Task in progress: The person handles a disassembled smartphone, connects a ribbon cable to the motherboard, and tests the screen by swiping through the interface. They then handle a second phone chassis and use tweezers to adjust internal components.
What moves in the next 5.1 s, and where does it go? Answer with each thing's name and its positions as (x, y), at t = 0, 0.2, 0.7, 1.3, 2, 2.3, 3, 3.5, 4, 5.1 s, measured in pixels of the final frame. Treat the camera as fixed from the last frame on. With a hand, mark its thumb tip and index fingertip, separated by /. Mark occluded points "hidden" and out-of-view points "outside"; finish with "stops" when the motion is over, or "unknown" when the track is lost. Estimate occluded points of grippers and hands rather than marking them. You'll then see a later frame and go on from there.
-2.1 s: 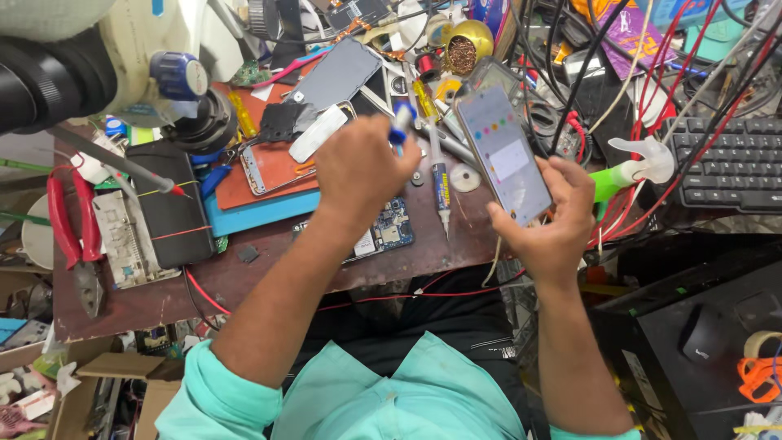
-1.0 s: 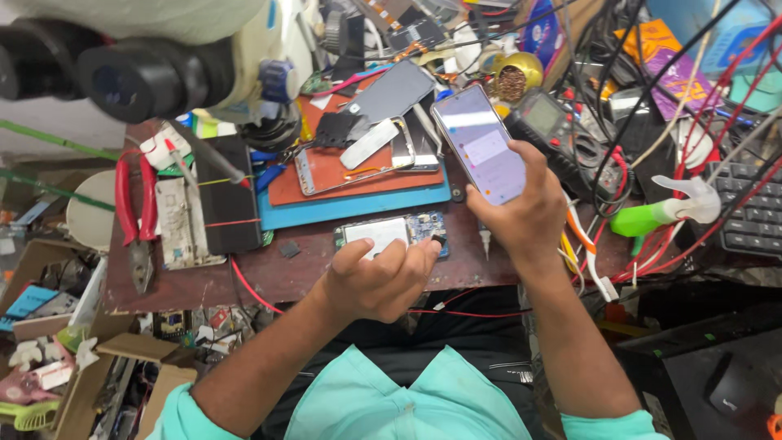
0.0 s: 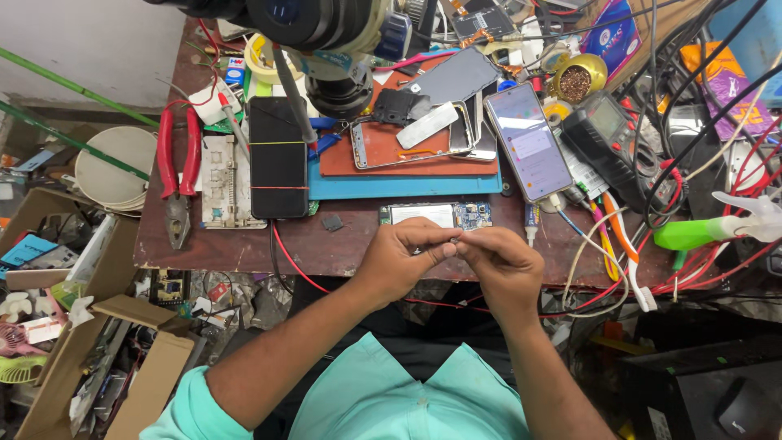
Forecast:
backless smartphone with exposed blue motherboard: (435, 221) (435, 221) (435, 221) (440, 232) (438, 236) (439, 254) (443, 255) (444, 257) (438, 251) (449, 252)
tiny dark ribbon cable part: hidden (457, 248) (462, 295) (494, 272) (529, 246) hidden hidden hidden hidden (533, 254)
left hand: (454, 250)/(459, 234) (451, 257)/(454, 251) (458, 299)/(457, 289) (440, 265)/(448, 216) (440, 275)/(428, 192) (461, 278)/(432, 220) (463, 279)/(434, 221) (455, 278)/(432, 222) (458, 272)/(428, 215) (469, 279)/(443, 216)
right hand: (463, 248)/(464, 235) (467, 253)/(467, 239) (471, 300)/(463, 286) (579, 243)/(570, 237) (538, 255)/(531, 244) (524, 237)/(508, 233) (493, 240)/(497, 234) (489, 214)/(486, 212) (559, 208)/(548, 196) (545, 258)/(534, 240)

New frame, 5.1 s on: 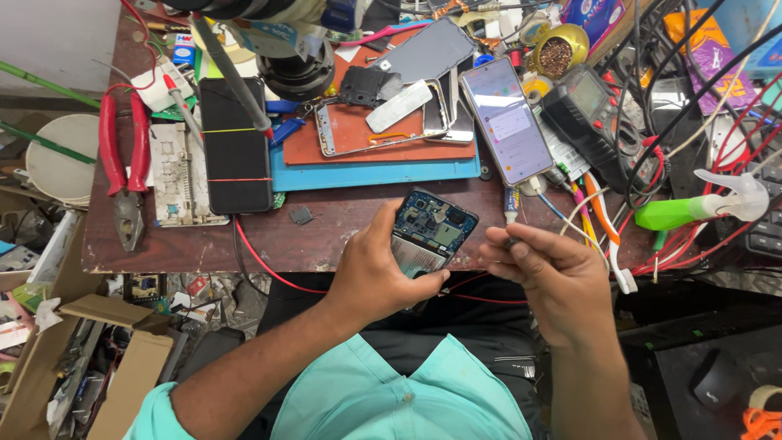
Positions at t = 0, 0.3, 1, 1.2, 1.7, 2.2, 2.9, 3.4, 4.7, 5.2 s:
backless smartphone with exposed blue motherboard: (422, 247) (425, 249) (419, 248) (417, 244) (396, 217) (375, 225) (395, 220) stops
tiny dark ribbon cable part: (511, 243) (517, 239) (507, 217) (473, 200) (418, 172) hidden hidden (423, 179) (418, 179) (415, 182)
left hand: (444, 273)/(415, 208) (446, 273)/(418, 208) (445, 273)/(414, 209) (442, 266)/(408, 206) (422, 235)/(376, 177) (407, 242)/(369, 186) (417, 240)/(374, 185) (421, 239)/(378, 183) stops
right hand: (522, 248)/(511, 228) (530, 244)/(513, 228) (520, 221)/(515, 208) (483, 209)/(483, 193) (426, 180)/(427, 163) (410, 193)/(408, 182) (424, 194)/(421, 178) (431, 184)/(432, 172) (424, 182)/(429, 174) (421, 183)/(427, 176)

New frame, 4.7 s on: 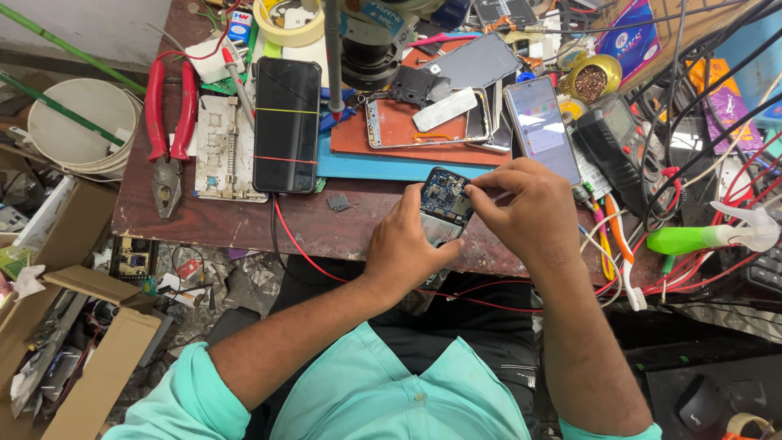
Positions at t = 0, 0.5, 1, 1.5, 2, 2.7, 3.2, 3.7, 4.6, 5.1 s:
backless smartphone with exposed blue motherboard: (440, 224) (439, 222) (439, 221) (438, 224) (437, 222) (437, 222) (440, 223) (454, 191) (473, 144) (452, 175)
left hand: (457, 242)/(427, 189) (458, 241)/(426, 191) (456, 241)/(425, 193) (456, 242)/(426, 192) (455, 241)/(425, 191) (455, 240)/(424, 192) (459, 246)/(424, 182) (435, 165)/(488, 177) (446, 125)/(468, 107) (465, 152)/(467, 134)
right hand: (473, 189)/(478, 182) (470, 189)/(476, 184) (482, 191)/(473, 183) (473, 194)/(474, 184) (464, 189)/(472, 186) (474, 188)/(478, 176) (474, 189)/(477, 171) (548, 182)/(529, 170) (467, 175)/(491, 128) (489, 183)/(473, 165)

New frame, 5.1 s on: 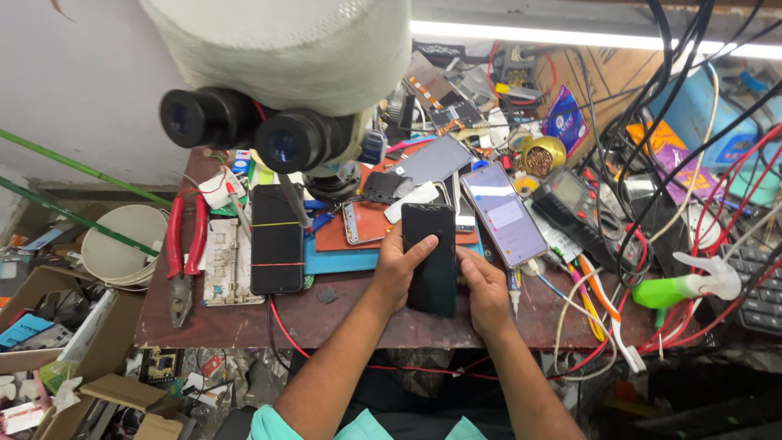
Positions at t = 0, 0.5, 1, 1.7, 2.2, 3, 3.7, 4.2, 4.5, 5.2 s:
left hand: (434, 239)/(434, 222) (426, 246)/(430, 232) (397, 227)/(421, 212) (397, 232)/(429, 210) (396, 230)/(434, 213) (393, 225)/(437, 211) (394, 226)/(435, 212) (396, 226)/(434, 211) (396, 229)/(437, 215) (394, 231)/(429, 211)
right hand: (466, 261)/(451, 245) (450, 276)/(440, 262) (434, 298)/(447, 236) (421, 253)/(444, 210) (431, 290)/(445, 276) (443, 298)/(440, 294) (423, 287)/(435, 251) (440, 281)/(460, 241) (455, 271)/(473, 240) (453, 284)/(452, 275)

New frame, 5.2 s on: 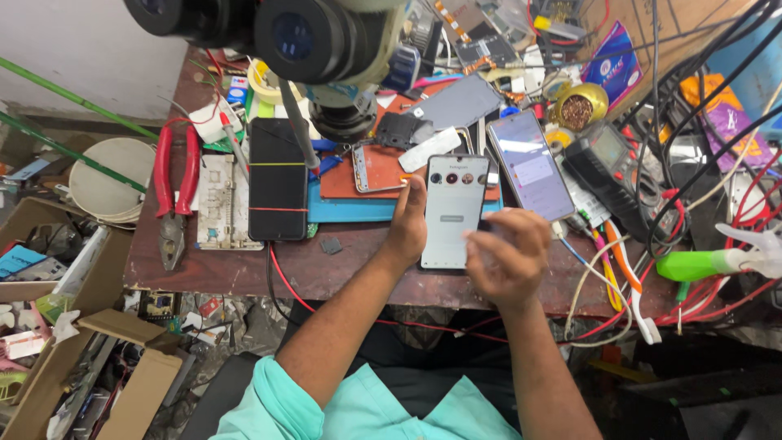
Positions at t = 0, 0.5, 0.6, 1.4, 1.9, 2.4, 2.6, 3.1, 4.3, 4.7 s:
backless smartphone with exposed blue motherboard: (453, 213) (453, 211) (451, 211) (453, 213) (452, 213) (449, 210) (444, 210) (445, 216) (565, 384) (551, 374)
left hand: (412, 180)/(450, 162) (411, 177)/(453, 162) (411, 176)/(457, 165) (414, 175)/(458, 161) (412, 178)/(454, 164) (412, 173)/(451, 168) (433, 179)/(448, 168) (391, 181)/(443, 173) (464, 385)/(488, 398) outside
right hand: (471, 243)/(472, 234) (450, 277)/(448, 271) (448, 278)/(446, 271) (488, 237)/(485, 227) (485, 236)/(485, 227) (484, 229)/(489, 206) (471, 239)/(479, 209) (456, 239)/(470, 201) (557, 326)/(522, 325) (562, 343)/(519, 318)

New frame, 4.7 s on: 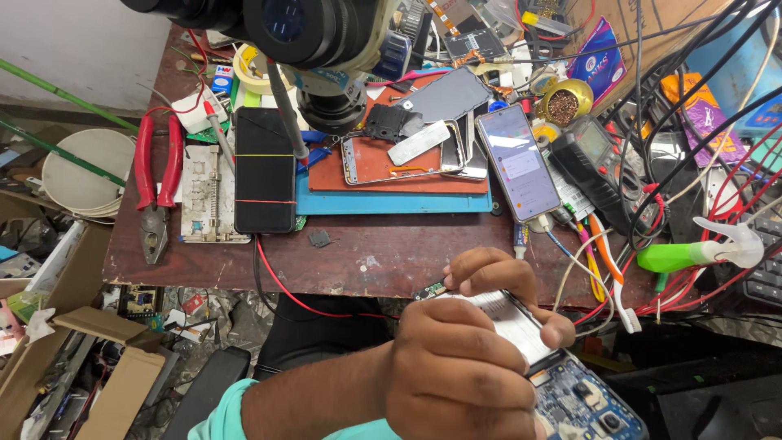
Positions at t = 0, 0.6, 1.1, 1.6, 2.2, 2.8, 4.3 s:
backless smartphone with exposed blue motherboard: (538, 361) (501, 259) (460, 250) (443, 207) (450, 192) stops
left hand: outside/(502, 425) (459, 276)/(466, 258) (400, 199)/(430, 211) (407, 140)/(426, 143) (424, 132)/(441, 143) (419, 134)/(435, 138) (420, 136)/(435, 137)
right hand: (548, 331)/(507, 308) (490, 328)/(509, 231) (479, 286)/(488, 225) (458, 217)/(449, 191) (453, 214)/(470, 167) (438, 218)/(462, 162) (438, 214)/(469, 164)

